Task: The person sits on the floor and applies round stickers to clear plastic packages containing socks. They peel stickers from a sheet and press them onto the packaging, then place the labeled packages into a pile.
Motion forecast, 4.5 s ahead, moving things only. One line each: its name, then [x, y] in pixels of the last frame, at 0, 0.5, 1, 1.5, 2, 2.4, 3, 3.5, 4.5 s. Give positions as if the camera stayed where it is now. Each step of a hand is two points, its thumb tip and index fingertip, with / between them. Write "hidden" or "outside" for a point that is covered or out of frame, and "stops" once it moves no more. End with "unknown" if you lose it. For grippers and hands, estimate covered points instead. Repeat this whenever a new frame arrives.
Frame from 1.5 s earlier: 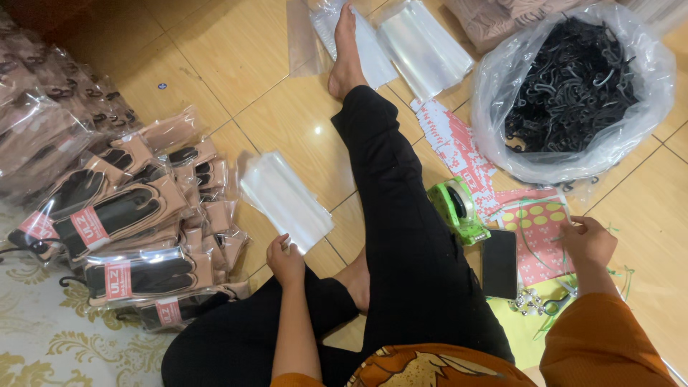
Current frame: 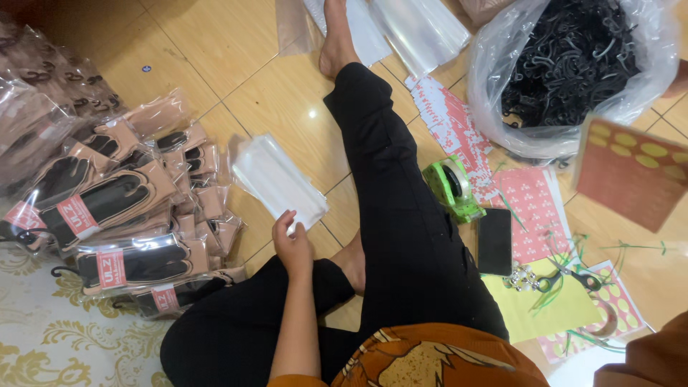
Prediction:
pink sticker sheet with yellow backing: [632, 172] [402, 259] [343, 319] [336, 333] [335, 327] [348, 308] [373, 300] [364, 295] hidden
clear package of socks: [140, 264] [140, 264] [140, 264] [140, 264] [140, 264] [140, 264] [140, 264] [140, 264] [271, 249]
left hand: [301, 227]/[296, 213] [357, 274]/[280, 226] [281, 376]/[279, 369] [285, 338]/[280, 339] [291, 316]/[287, 311] [306, 287]/[307, 285] [298, 279]/[321, 283] [302, 292]/[318, 312] [238, 263]/[218, 247]
right hand: [654, 150]/[669, 150] [453, 188]/[463, 160] [391, 322]/[376, 303] [370, 281]/[369, 268] [336, 286]/[335, 275] [341, 306]/[326, 269] [335, 290]/[319, 252] [340, 323]/[326, 326] [276, 295]/[251, 264]

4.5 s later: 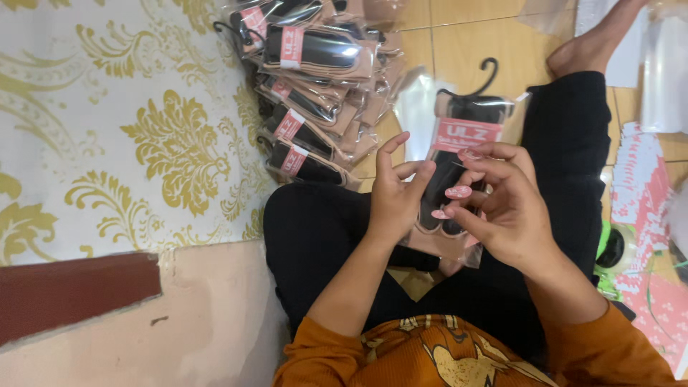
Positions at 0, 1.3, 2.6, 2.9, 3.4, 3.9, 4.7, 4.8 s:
clear package of socks: [459, 172] [524, 71] [524, 71] [524, 71] [524, 71] hidden hidden hidden
clear package of socks: [319, 52] [313, 52] [514, 88] [489, 84] stops
clear package of socks: hidden hidden [326, 56] [326, 56] [406, 99] [489, 142] [520, 99] [520, 99]
clear package of socks: hidden hidden hidden hidden [350, 111] [350, 111] [437, 140] [455, 121]
left hand: [429, 162]/[407, 139] [317, 60]/[283, 80] [446, 124]/[438, 107] [363, 59]/[368, 80] [407, 149]/[382, 143] [478, 220]/[452, 183] [435, 162]/[431, 161] [444, 153]/[441, 165]
right hand: [453, 210]/[471, 169] [516, 158]/[549, 131] [543, 128]/[633, 83] [521, 138]/[563, 109] [496, 168]/[523, 113] [501, 196]/[539, 151] [500, 146]/[501, 136] [494, 161]/[495, 139]

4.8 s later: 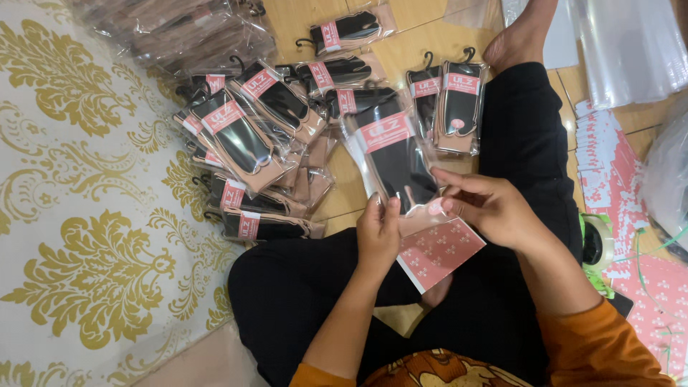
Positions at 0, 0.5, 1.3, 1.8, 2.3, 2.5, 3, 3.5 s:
pink sticker sheet with yellow backing: [439, 249] [439, 249] [436, 250] [463, 309] [444, 339] [451, 322] [462, 342] [409, 192]
clear package of socks: [396, 161] [458, 131] [431, 107] stops
left hand: [392, 198]/[393, 209] [447, 179]/[440, 191] [404, 263]/[362, 217] [393, 339]/[405, 350] [401, 336]/[392, 334] [425, 362]/[414, 355] [422, 317]/[417, 317] [393, 206]/[388, 188]
right hand: [443, 199]/[438, 177] [469, 179]/[494, 161] [469, 256]/[455, 202] [528, 366]/[513, 345] [536, 356]/[537, 359] [505, 349]/[510, 347] [462, 342]/[511, 344] [439, 245]/[473, 202]

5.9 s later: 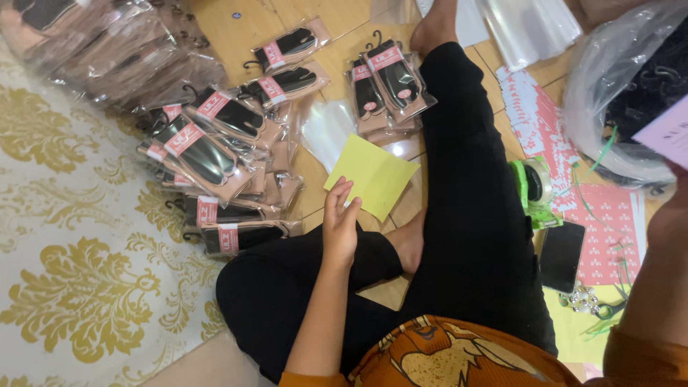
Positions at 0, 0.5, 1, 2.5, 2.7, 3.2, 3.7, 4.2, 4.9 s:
pink sticker sheet with yellow backing: [372, 176] [372, 176] [372, 176] [372, 176] [372, 176] [372, 176] [368, 186] [377, 192] [377, 192]
lilac paper slip: hidden hidden hidden [629, 292] [619, 288] [666, 268] hidden hidden hidden
black smartphone: [561, 256] [561, 256] [561, 256] [588, 256] [585, 262] [585, 265] hidden hidden hidden
clear package of socks: [202, 158] [202, 158] [202, 158] [202, 158] [202, 158] [202, 158] [202, 158] [208, 166] [174, 175]
left hand: [359, 200]/[352, 185] [379, 218]/[375, 203] [395, 227]/[392, 213] [581, 300]/[602, 241] [561, 299]/[602, 255] [516, 236]/[514, 205] [260, 189]/[235, 180] [211, 170]/[191, 171] [178, 180]/[143, 182]

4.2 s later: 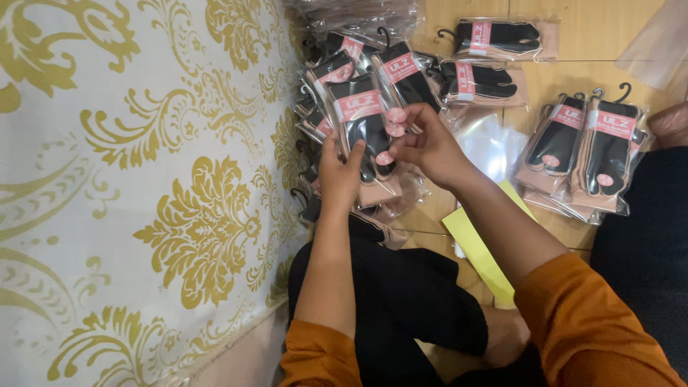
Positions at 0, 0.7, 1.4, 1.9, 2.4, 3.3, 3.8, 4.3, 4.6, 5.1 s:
clear package of socks: [363, 134] [336, 131] [324, 122] [315, 115] [267, 117] hidden hidden hidden hidden hidden
clear package of socks: [409, 84] [412, 89] [396, 125] [362, 122] [333, 128] hidden hidden hidden hidden hidden
clear package of socks: hidden hidden hidden hidden [392, 80] [390, 139] [384, 127] [456, 157] [646, 169] [653, 178]
left hand: [365, 141]/[341, 127] [338, 140]/[304, 121] [384, 146]/[374, 138] [354, 144]/[340, 138] [321, 143]/[299, 133] [393, 159]/[375, 131] [398, 156]/[365, 130] [463, 183]/[420, 140] [512, 206]/[475, 154] [458, 232]/[450, 224]
right hand: [392, 152]/[401, 113] [429, 141]/[405, 106] [414, 182]/[418, 151] [384, 163]/[401, 122] [404, 116]/[433, 59] [409, 182]/[449, 107] [423, 182]/[421, 181] [467, 206]/[515, 144] [624, 179]/outside [529, 211]/[525, 223]

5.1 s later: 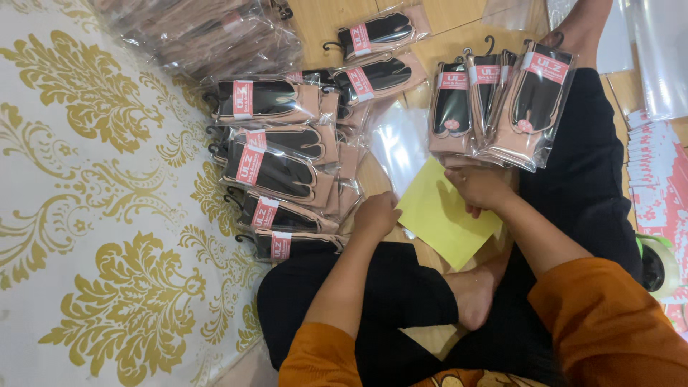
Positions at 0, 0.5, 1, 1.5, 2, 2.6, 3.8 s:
pink sticker sheet with yellow backing: [446, 213] [463, 235] [512, 362] [519, 379] [517, 326] [513, 319] [439, 226]
left hand: [401, 212]/[394, 208] [426, 279]/[385, 228] outside outside outside [466, 326]/[476, 308] [297, 214]/[247, 225]
right hand: [451, 171]/[457, 183] [511, 254]/[512, 227] outside outside [574, 363]/outside [503, 322]/[478, 277] [477, 317]/[514, 277]

